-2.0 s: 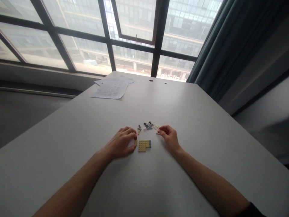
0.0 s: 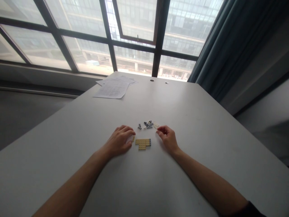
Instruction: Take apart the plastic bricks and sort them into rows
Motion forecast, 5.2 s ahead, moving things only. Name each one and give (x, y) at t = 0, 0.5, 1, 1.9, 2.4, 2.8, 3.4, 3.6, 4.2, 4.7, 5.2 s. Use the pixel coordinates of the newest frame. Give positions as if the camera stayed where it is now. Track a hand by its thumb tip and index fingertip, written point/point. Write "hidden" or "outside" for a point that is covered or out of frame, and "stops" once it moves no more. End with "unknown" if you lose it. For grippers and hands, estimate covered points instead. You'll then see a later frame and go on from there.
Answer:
small yellow plate brick: (137, 142) (135, 142) (134, 143) (131, 144) (135, 142) stops
narrow yellow brick: (134, 139) (132, 137) (137, 137) hidden hidden (139, 142) stops
left hand: (130, 141)/(136, 137) (131, 137)/(133, 135) (136, 139)/(137, 137) (129, 148)/(129, 141) (133, 143)/(133, 141) (135, 143)/(135, 140) (135, 144)/(135, 140) (136, 144)/(135, 141) (136, 139)/(134, 139) (133, 143)/(136, 140) (135, 141)/(135, 138)
right hand: (158, 131)/(157, 131) (135, 155)/(135, 145) (146, 144)/(145, 137) (136, 159)/(138, 145) (138, 156)/(139, 143) (149, 147)/(150, 135) (150, 147)/(150, 139) (150, 146)/(149, 138) (153, 129)/(151, 127) (154, 129)/(153, 129) (155, 132)/(155, 133)

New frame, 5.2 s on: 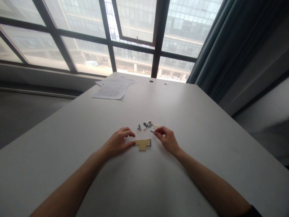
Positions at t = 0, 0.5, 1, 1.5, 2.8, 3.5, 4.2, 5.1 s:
narrow grey brick: (153, 132) (147, 137) (149, 139) (152, 137) (152, 143) stops
white plate brick: hidden hidden hidden hidden (155, 125) (155, 125) (154, 124) (148, 134)
left hand: (135, 142)/(135, 139) (148, 138)/(146, 138) (148, 140)/(147, 140) (144, 135)/(143, 135) (135, 131)/(136, 132) (133, 131)/(133, 131) (134, 132)/(134, 131) (145, 140)/(146, 133)
right hand: (155, 133)/(155, 133) (149, 139)/(151, 136) (151, 143)/(149, 138) (153, 142)/(152, 134) (155, 142)/(153, 135) (161, 131)/(159, 130) (158, 125)/(156, 123) (149, 138)/(150, 132)

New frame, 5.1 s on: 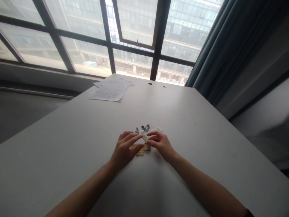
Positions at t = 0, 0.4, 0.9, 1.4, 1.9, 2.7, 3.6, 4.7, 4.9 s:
white plate brick: (145, 139) (145, 140) (153, 146) (154, 146) (155, 144) (156, 143) (156, 144) (153, 146) (153, 146)
left hand: (142, 144)/(143, 137) (144, 147)/(146, 135) (136, 139)/(137, 134) stops
right hand: (147, 142)/(148, 136) (144, 146)/(145, 137) (155, 150)/(154, 141) (154, 151)/(154, 142) (156, 148)/(155, 141) (156, 146)/(157, 142) (156, 147)/(155, 142) (154, 150)/(153, 144) (154, 150)/(153, 144)

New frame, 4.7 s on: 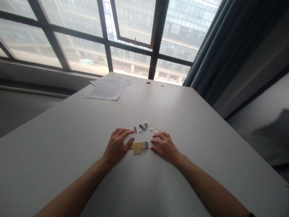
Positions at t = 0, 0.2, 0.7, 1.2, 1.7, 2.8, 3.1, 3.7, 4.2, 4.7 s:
white plate brick: (151, 145) (151, 145) (151, 145) (165, 135) hidden hidden hidden hidden (162, 136) (162, 136)
narrow white brick: (151, 130) (151, 130) (151, 130) (151, 130) (150, 131) (132, 132) (131, 131) (132, 131) (154, 144) (154, 145)
narrow grey brick: (145, 128) (145, 128) (145, 128) (145, 128) (145, 128) (145, 128) (144, 128) (152, 124) (157, 146) (157, 145)
left hand: (133, 138)/(134, 133) (133, 138)/(134, 133) (133, 138)/(134, 133) (133, 138)/(134, 133) (132, 138)/(134, 134) (133, 134)/(135, 130) (132, 134)/(131, 130) (132, 134)/(132, 129) (153, 144)/(157, 144) (150, 136)/(151, 133)
right hand: (151, 148)/(151, 142) (151, 148)/(150, 142) (151, 148)/(150, 142) (163, 136)/(163, 132) (152, 129)/(152, 130) (149, 135)/(146, 134) (145, 132)/(144, 128) (155, 122)/(153, 124) (159, 149)/(158, 145) (158, 147)/(156, 143)

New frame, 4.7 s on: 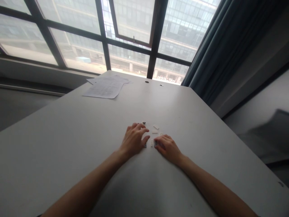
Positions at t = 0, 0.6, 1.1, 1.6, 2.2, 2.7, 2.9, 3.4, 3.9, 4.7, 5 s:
white plate brick: (160, 135) (160, 135) (160, 135) (160, 135) (160, 135) (160, 135) (160, 135) (161, 135) (159, 136) (154, 146) (154, 147)
left hand: (148, 135)/(149, 132) (128, 132)/(128, 131) stops
right hand: (156, 146)/(154, 142) (151, 147)/(149, 141) (149, 147)/(147, 141) (149, 147)/(146, 142) (149, 147)/(147, 141) (156, 137)/(155, 132) (169, 129)/(169, 126) (163, 135)/(163, 131) (162, 137)/(160, 134) (157, 148)/(152, 145) (157, 149)/(152, 145)

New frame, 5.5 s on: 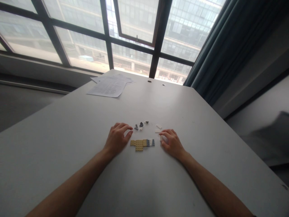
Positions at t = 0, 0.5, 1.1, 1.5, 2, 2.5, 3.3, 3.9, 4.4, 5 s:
right hand: (163, 140)/(159, 135) (152, 146)/(151, 140) (154, 146)/(153, 138) (156, 146)/(155, 140) (155, 146)/(154, 140) (155, 146)/(154, 139) (158, 144)/(157, 144) (155, 143)/(155, 139) (156, 147)/(152, 140) (154, 147)/(151, 140)

